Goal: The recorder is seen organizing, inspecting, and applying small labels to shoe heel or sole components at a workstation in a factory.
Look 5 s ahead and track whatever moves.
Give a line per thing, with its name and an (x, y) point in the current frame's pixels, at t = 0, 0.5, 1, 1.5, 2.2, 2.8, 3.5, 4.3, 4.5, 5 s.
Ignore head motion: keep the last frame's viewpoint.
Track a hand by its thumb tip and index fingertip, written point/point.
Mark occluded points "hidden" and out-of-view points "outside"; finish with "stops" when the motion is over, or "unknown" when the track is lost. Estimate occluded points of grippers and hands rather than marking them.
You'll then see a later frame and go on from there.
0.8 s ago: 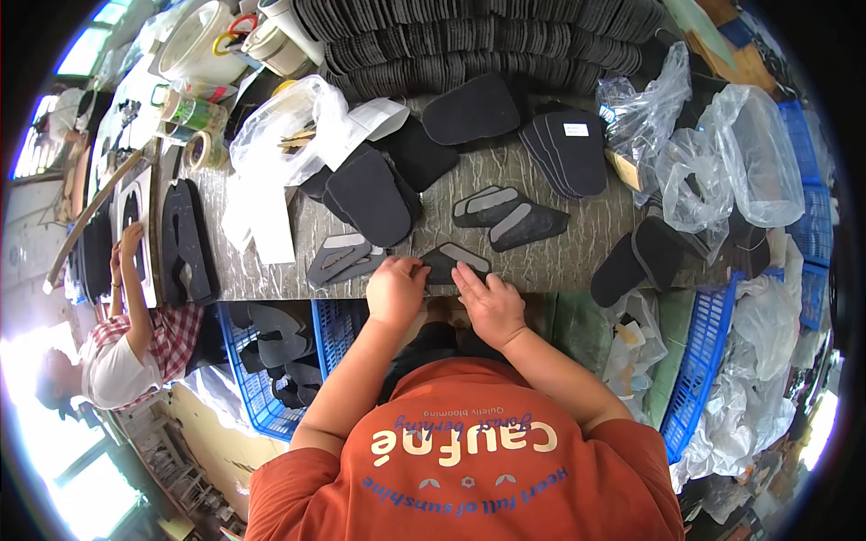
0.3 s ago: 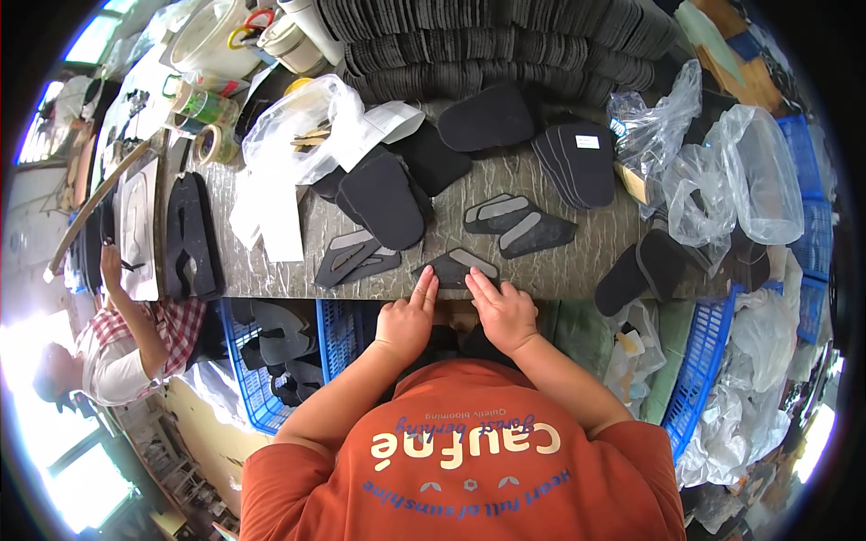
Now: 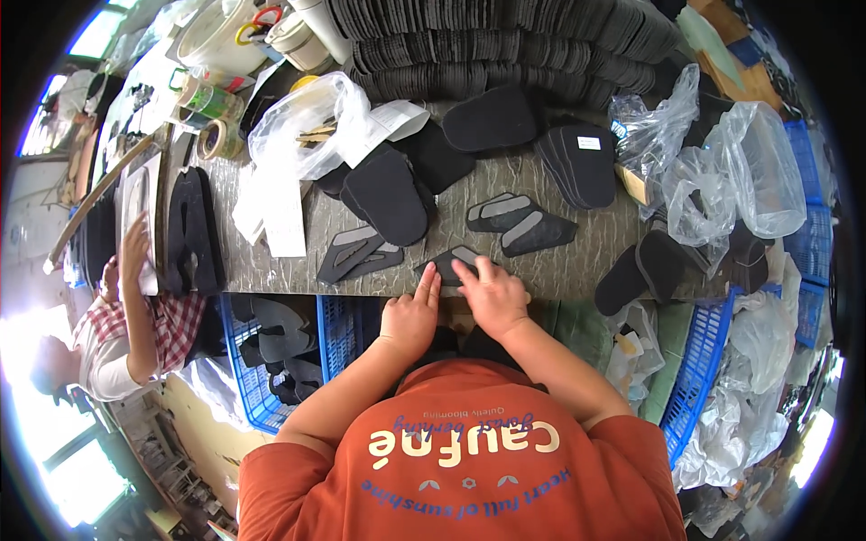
black shoe piece with grey stripe: (349, 252) (349, 252) (349, 252) (349, 252) (349, 252) (349, 252) (352, 253) (460, 261) stops
small tan label backing strips: hidden (421, 316) (402, 319) (398, 333) hidden hidden hidden (420, 286) (422, 292) (447, 346)
left hand: (422, 314)/(431, 277) (402, 323)/(396, 283) (410, 330)/(395, 283) (381, 326)/(382, 321) (344, 263)/(342, 268) (349, 295)/(346, 259) (345, 277)/(325, 265) (412, 302)/(414, 266) (408, 302)/(410, 263) (403, 332)/(400, 280)
right hand: (462, 290)/(457, 266) (430, 323)/(432, 315) (400, 326)/(398, 328) (391, 318)/(385, 323) (388, 283)/(368, 259) (390, 279)/(372, 254) (397, 271)/(381, 244) (429, 298)/(429, 295) (419, 301)/(418, 307) (415, 312)/(407, 316)

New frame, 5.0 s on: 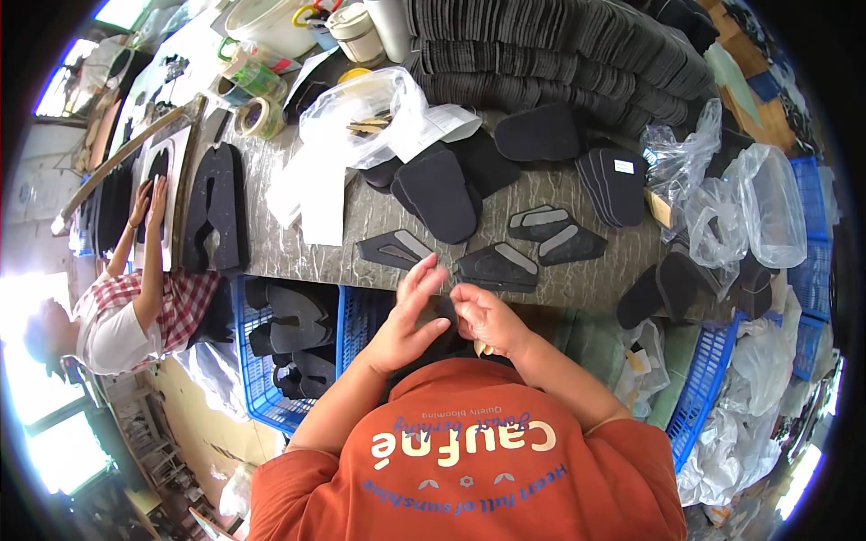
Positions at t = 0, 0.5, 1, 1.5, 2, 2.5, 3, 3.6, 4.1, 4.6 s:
black shoe piece with grey stripe: (499, 279) (499, 279) (499, 279) (499, 279) (499, 279) (499, 279) (494, 270) (490, 266) (489, 285) (512, 346)
black shoe piece with grey stripe: (497, 264) (497, 264) (497, 264) (497, 264) (497, 264) (497, 264) (493, 261) (486, 261) (487, 279) (511, 341)
black shoe piece with grey stripe: (396, 250) (396, 250) (396, 250) (396, 250) (396, 250) (401, 247) (449, 278) (530, 268) (535, 292) (567, 387)
bunch of black shoe pieces with grey stripes: (556, 234) (556, 234) (556, 234) (556, 234) (556, 234) (556, 234) (556, 234) (554, 233) (539, 242) (587, 355)
small tan label backing strips: (482, 345) (641, 361) hidden hidden hidden hidden hidden hidden hidden hidden
left hand: (440, 327)/(445, 274) (366, 252)/(366, 252) (378, 247)/(376, 249) (379, 254)/(379, 244) (385, 281)/(393, 251) (391, 267)/(389, 243) (409, 292)/(404, 280) (462, 284)/(454, 271) (452, 289)/(462, 273) (491, 329)/(514, 326)
right hand: (453, 309)/(445, 312) (657, 360)/(664, 365) (583, 311)/(587, 301) (412, 313)/(408, 274) (409, 308)/(408, 270) (415, 295)/(412, 266) (496, 286)/(517, 252) (529, 259)/(547, 217) (541, 248)/(542, 240) (571, 367)/(583, 371)

